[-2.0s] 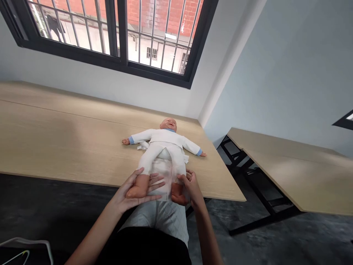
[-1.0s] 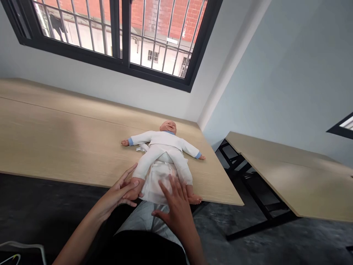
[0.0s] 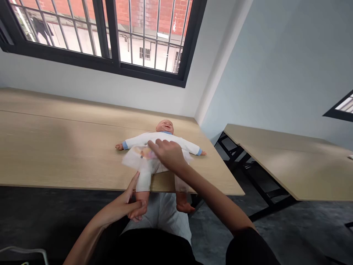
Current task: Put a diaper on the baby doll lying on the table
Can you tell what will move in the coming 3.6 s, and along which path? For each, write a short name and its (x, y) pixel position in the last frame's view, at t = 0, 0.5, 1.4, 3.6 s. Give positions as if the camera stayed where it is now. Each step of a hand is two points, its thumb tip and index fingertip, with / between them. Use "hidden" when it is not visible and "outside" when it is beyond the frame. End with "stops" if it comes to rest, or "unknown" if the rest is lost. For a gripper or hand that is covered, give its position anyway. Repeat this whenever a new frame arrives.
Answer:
white disposable diaper: (157, 160) (163, 156) stops
left hand: (148, 200)/(137, 173) (147, 202)/(137, 173) (181, 157)/(178, 153) unknown
right hand: (156, 145)/(151, 144) (163, 138)/(166, 142) (193, 144)/(192, 145) (168, 150)/(171, 144)

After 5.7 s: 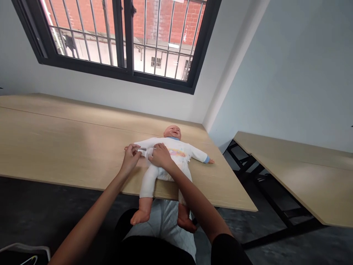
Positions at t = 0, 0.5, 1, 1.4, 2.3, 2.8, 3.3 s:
left hand: (141, 152)/(140, 148) (157, 152)/(155, 148) (170, 156)/(169, 154) (171, 169)/(173, 159) (167, 172)/(170, 158) (162, 174)/(160, 172) (160, 172)/(158, 175)
right hand: (150, 156)/(153, 152) (159, 150)/(158, 144) (174, 136)/(167, 138) (181, 158)/(178, 156) (171, 172)/(176, 159) (180, 179)/(182, 179) (184, 178)/(183, 181)

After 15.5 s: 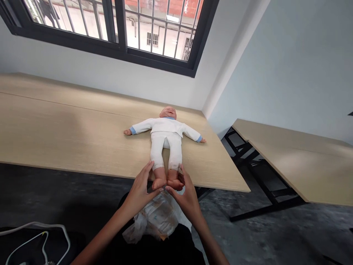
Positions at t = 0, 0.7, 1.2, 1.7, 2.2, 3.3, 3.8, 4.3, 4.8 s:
white disposable diaper: (156, 218) (159, 212) (164, 219) (171, 221) (176, 222) (173, 223) (167, 224) (164, 221) (162, 221)
left hand: (162, 187)/(155, 162) (149, 227)/(162, 209) (147, 231)/(168, 202) unknown
right hand: (167, 188)/(181, 165) (174, 218)/(165, 214) (195, 202)/(186, 197) (198, 138)/(198, 137) (199, 200)/(192, 205) (188, 202)/(185, 199) (181, 203)/(177, 198) (174, 191)/(172, 180) (174, 191)/(174, 178)

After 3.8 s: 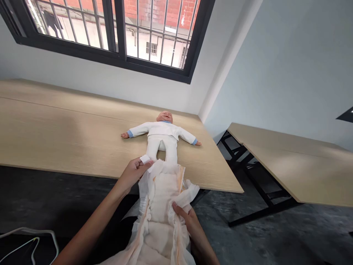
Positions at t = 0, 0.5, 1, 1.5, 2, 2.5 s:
white disposable diaper: (160, 221) (157, 217) (155, 218) (148, 217) (150, 219) (148, 221)
left hand: (156, 161)/(154, 164) (153, 158)/(149, 161) (158, 176)/(146, 161) (148, 169)/(134, 150) (155, 187)/(159, 174) (147, 176)/(141, 157)
right hand: (174, 202)/(172, 198) (167, 189)/(166, 180) (168, 189)/(168, 178) (162, 196)/(160, 190) (163, 195)/(164, 191) (161, 198)/(165, 194)

